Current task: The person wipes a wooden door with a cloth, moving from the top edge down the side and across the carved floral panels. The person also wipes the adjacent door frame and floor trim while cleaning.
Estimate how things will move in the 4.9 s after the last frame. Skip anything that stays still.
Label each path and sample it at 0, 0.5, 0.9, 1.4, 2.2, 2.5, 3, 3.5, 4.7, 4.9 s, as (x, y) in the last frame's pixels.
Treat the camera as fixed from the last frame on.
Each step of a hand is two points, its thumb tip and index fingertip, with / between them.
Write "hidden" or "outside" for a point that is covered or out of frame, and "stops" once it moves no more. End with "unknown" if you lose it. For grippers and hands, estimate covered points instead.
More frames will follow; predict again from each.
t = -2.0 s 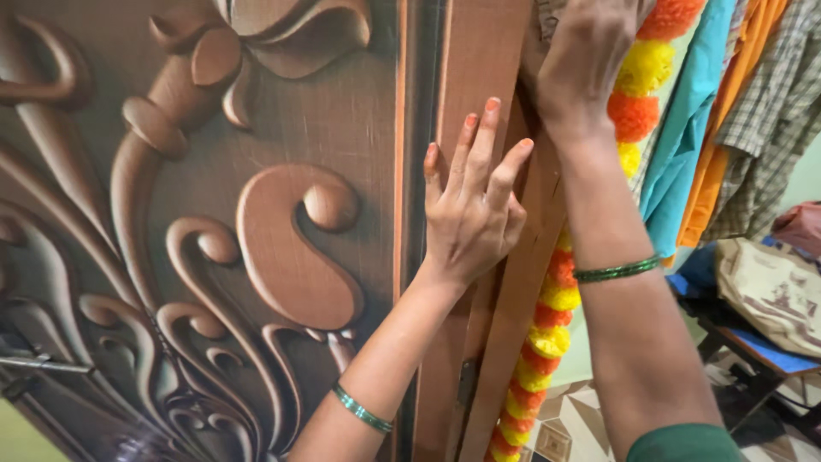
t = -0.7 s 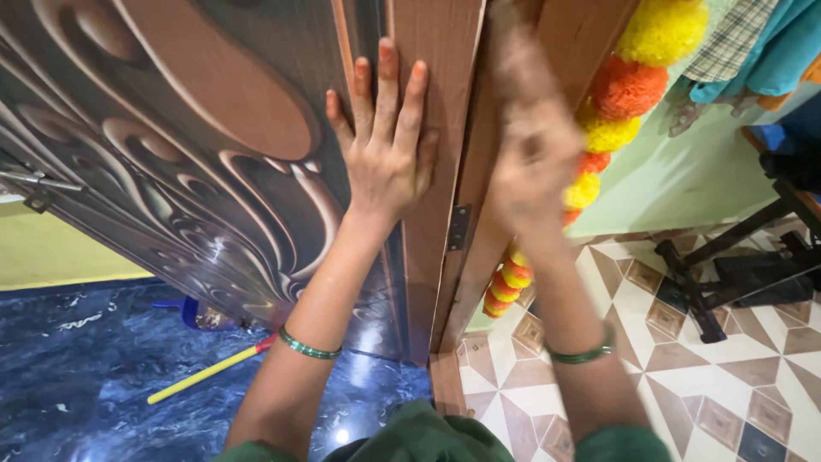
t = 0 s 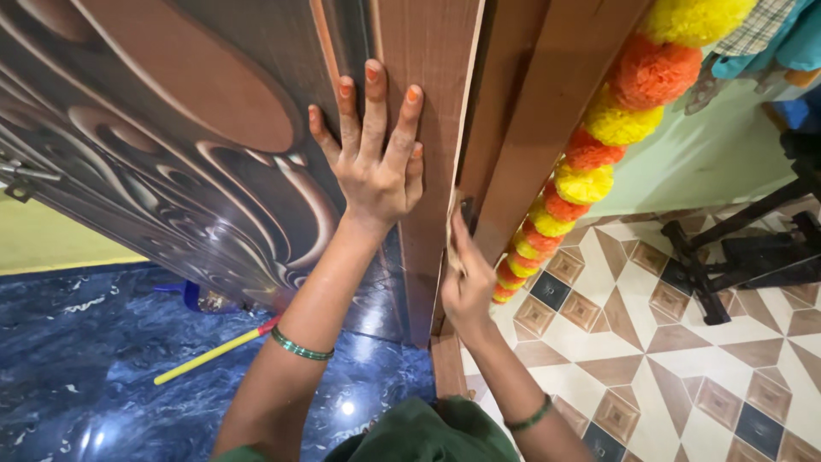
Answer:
tan wiping cloth: (454, 231) (455, 226) (463, 131) (436, 45) outside outside (460, 118) (486, 166) (463, 281) (473, 267)
left hand: (415, 138)/(414, 88) (415, 187)/(404, 148) (409, 200)/(399, 166) (417, 124)/(416, 70) (412, 135)/(399, 75) (412, 141)/(382, 84) (412, 147)/(397, 97) (422, 173)/(413, 129) (445, 171)/(448, 128) (447, 172)/(443, 125)
right hand: (461, 244)/(465, 202) (454, 232)/(463, 190) (450, 169)/(469, 121) (440, 103)/(441, 32) outside outside (460, 152)/(471, 106) (489, 198)/(496, 154) (473, 286)/(476, 265) (474, 272)/(482, 251)

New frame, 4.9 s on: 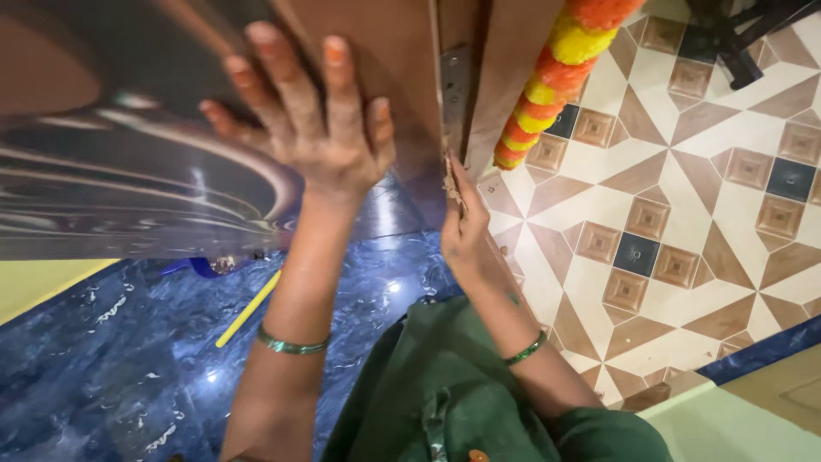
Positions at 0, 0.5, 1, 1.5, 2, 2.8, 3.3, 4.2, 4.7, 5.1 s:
tan wiping cloth: (452, 184) (457, 196) (451, 165) (462, 185) (475, 210) (456, 215) (447, 217) (443, 228) (456, 231) (464, 240)
left hand: (370, 102)/(329, 36) (345, 129)/(281, 85) (306, 130)/(237, 101) (354, 147)/(268, 139) (450, 223)/(399, 206) (439, 225)/(391, 223) (371, 241)/(370, 221) (416, 244)/(381, 228) (400, 262)/(369, 247) (387, 272)/(355, 260)
right hand: (455, 189)/(455, 160) (460, 214)/(456, 182) (462, 205)/(462, 174) (467, 222)/(469, 196) (474, 222)/(472, 200) (455, 241)/(458, 214) (453, 236)/(454, 215) (447, 236)/(450, 217) (459, 254)/(460, 238) (465, 246)/(466, 236)

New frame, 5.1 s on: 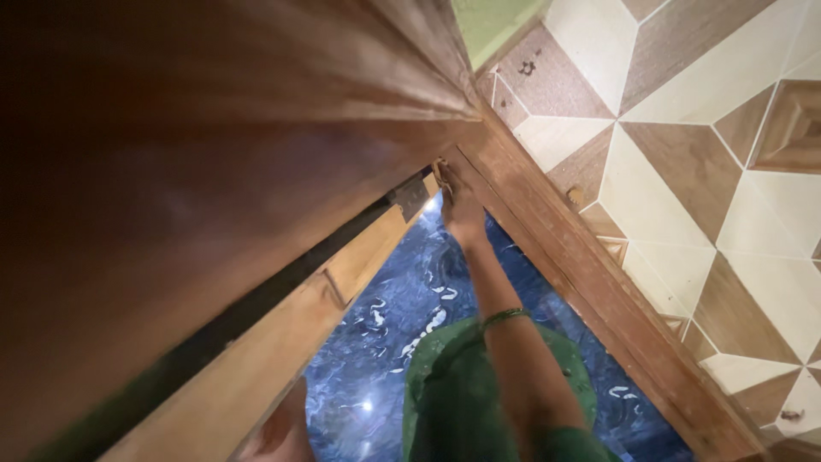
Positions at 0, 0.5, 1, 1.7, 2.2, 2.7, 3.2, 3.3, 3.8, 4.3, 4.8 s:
tan wiping cloth: (441, 176) (427, 189) outside hidden hidden hidden hidden hidden hidden hidden hidden
left hand: (286, 336)/(202, 350) (254, 324)/(124, 383) unknown
right hand: (446, 187)/(444, 166) (439, 212)/(426, 179) outside/(410, 451) unknown

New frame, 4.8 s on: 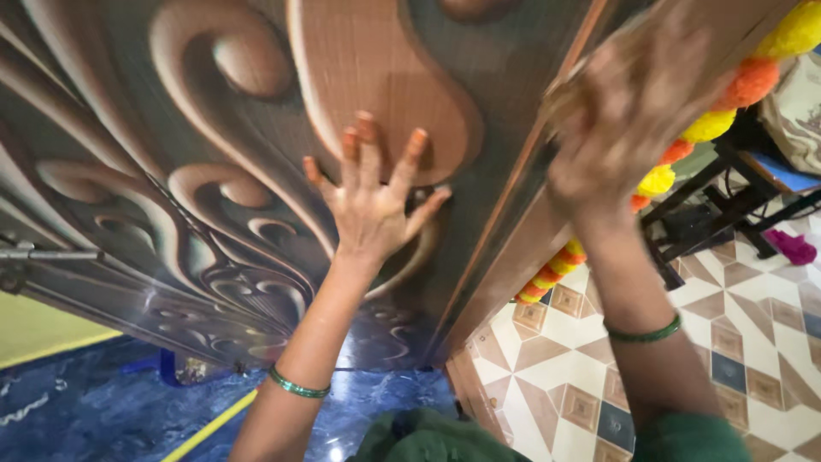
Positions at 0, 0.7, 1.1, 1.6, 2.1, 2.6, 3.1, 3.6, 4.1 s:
tan wiping cloth: (603, 77) (564, 116) (630, 55) (603, 57) (573, 116) (414, 58) (412, 173) (400, 198) (375, 249)
left hand: (442, 190)/(421, 136) (445, 216)/(424, 163) (418, 241)/(403, 176) (407, 249)/(378, 196) (382, 272)/(380, 229) (308, 253)/(272, 203) (264, 339)/(234, 327) outside (275, 283)/(283, 262)
right hand: (567, 116)/(596, 66) (520, 154)/(559, 105) (564, 100)/(602, 45) (527, 145)/(569, 98) (513, 145)/(531, 112) (317, 132)/(317, 64) (401, 213)/(402, 171) (381, 230)/(374, 191) (359, 271)/(337, 252)

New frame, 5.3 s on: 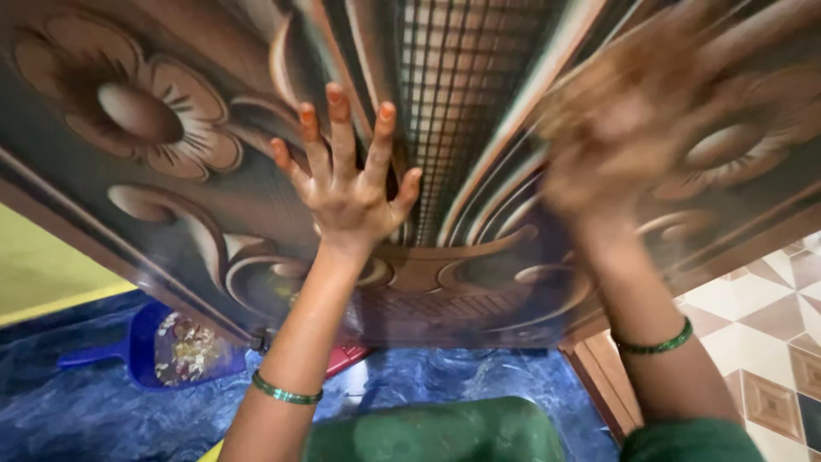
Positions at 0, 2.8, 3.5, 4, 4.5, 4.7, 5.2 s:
tan wiping cloth: (609, 90) outside outside outside outside (28, 27) (181, 78)
left hand: (415, 167)/(387, 111) (400, 171)/(370, 118) (441, 76)/outside outside outside outside (242, 108)/(186, 53)
right hand: (522, 154)/(527, 113) outside outside outside outside outside outside

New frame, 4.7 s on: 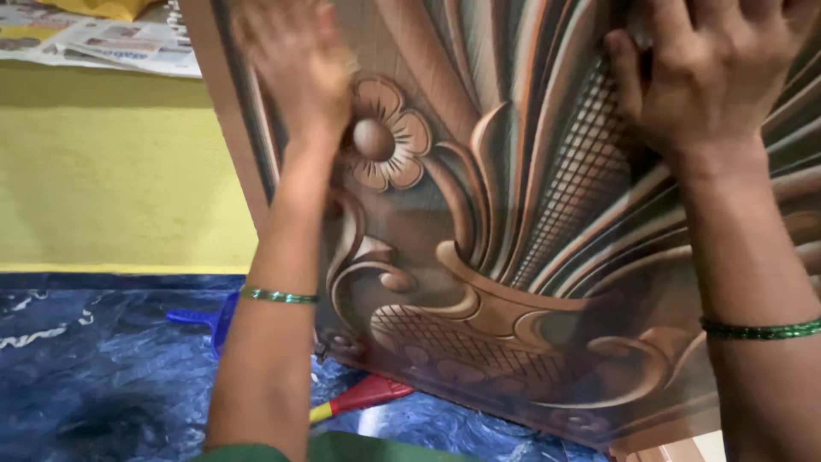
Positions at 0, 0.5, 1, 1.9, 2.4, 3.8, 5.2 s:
tan wiping cloth: (321, 58) (400, 108) (341, 144) (289, 71) (256, 38) (396, 31) (425, 68)
left hand: (327, 18)/outside (432, 136)/(411, 92) (332, 136)/(288, 103) (348, 83)/(261, 40) (259, 20)/outside (429, 8)/outside (480, 49)/(472, 8)
right hand: (656, 58)/(668, 2) (669, 53)/(671, 11) (629, 34)/(649, 38) (670, 45)/(665, 25) (690, 37)/(665, 10) (686, 29)/(660, 2) (718, 53)/(696, 36)

